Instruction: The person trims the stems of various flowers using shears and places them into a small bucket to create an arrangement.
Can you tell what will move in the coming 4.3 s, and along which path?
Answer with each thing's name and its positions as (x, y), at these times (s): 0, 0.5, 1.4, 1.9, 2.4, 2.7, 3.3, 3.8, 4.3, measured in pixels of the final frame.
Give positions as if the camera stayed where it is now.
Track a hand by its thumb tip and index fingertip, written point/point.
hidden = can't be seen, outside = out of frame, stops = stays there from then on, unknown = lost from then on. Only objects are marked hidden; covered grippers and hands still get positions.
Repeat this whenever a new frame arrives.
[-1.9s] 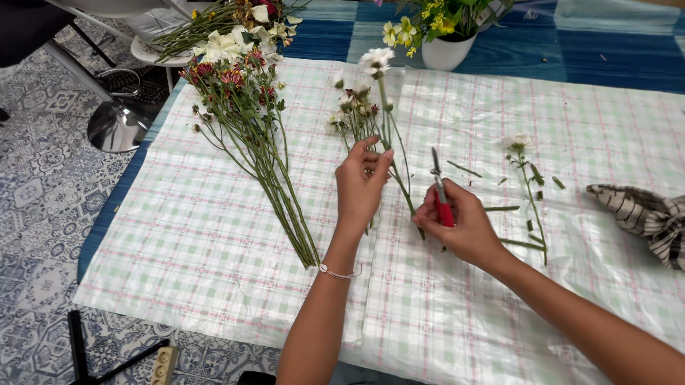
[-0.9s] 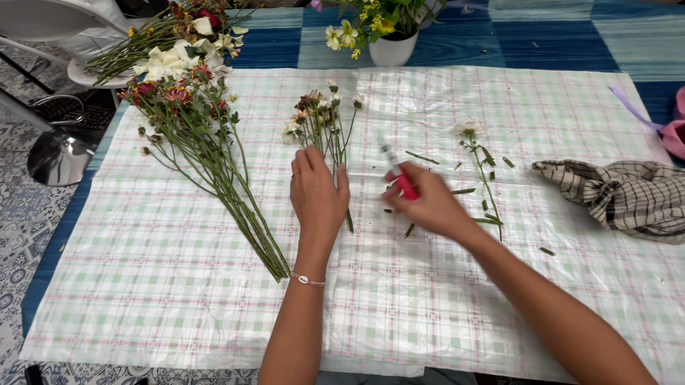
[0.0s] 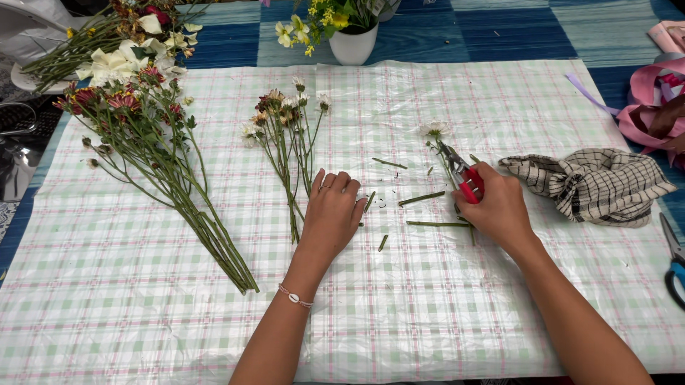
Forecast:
red-handled pruning shears: (463, 175) (452, 207) (458, 197) (416, 219) (417, 222) (417, 220) (438, 198) (382, 199) (314, 187)
white daisy stem with small leaves: (449, 174) (403, 192) (347, 171) (302, 168) (311, 166) (310, 166) (359, 162) (363, 148) (293, 168)
left hand: (362, 201)/(356, 190) (420, 215)/(424, 204) (392, 188)/(391, 185) (343, 165)/(344, 171) (363, 171)/(361, 176) (361, 171)/(360, 177) (399, 209)/(396, 211) (287, 169)/(267, 156) (284, 173)/(284, 182)
right hand: (458, 197)/(465, 181) (419, 220)/(432, 208) (422, 216)/(432, 204) (414, 244)/(412, 249) (411, 243)/(418, 251) (414, 239)/(425, 253) (409, 231)/(413, 222) (367, 227)/(369, 226) (313, 214)/(317, 197)

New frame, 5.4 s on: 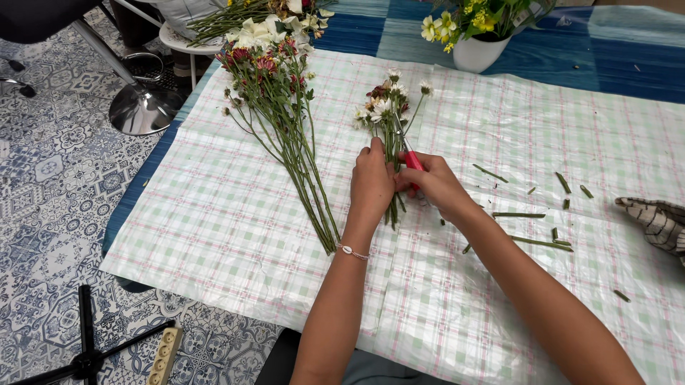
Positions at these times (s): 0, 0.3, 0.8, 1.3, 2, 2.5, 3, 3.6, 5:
red-handled pruning shears: (409, 155) (415, 150) (397, 136) (463, 173) (545, 232) (544, 225) stops
left hand: (388, 165)/(382, 155) (393, 167)/(377, 155) (387, 168)/(371, 148) (448, 172)/(454, 147) (541, 227)/(547, 212) (585, 196)/(575, 199) outside outside outside
right hand: (395, 177)/(390, 163) (397, 170)/(400, 158) (387, 154)/(388, 155) (461, 194)/(486, 178) (557, 252)/(604, 226) outside outside outside unknown

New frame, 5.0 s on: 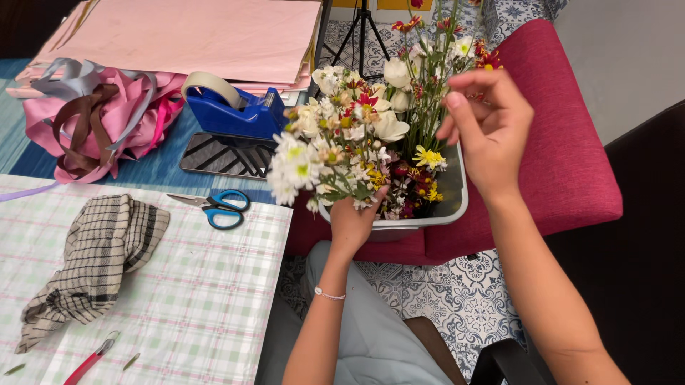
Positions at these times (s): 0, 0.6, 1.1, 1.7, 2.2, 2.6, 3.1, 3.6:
bunch of mixed white and pink flowers: (332, 171) (328, 177) (340, 171) (336, 160) (338, 159) (350, 151) (324, 159) (271, 159)
left hand: (385, 192)/(354, 218) (373, 189)/(366, 219) (370, 195)/(367, 222) (369, 193)/(366, 228) (369, 198)/(364, 232) (377, 201)/(366, 215) (407, 183)/(363, 164) (343, 155)/(325, 131)
right hand: (450, 93)/(453, 86) (389, 198)/(405, 162) (397, 190)/(405, 182) (378, 212)/(385, 178) (394, 197)/(391, 185) (430, 168)/(420, 144) (372, 160)/(356, 138) (365, 193)/(346, 145)

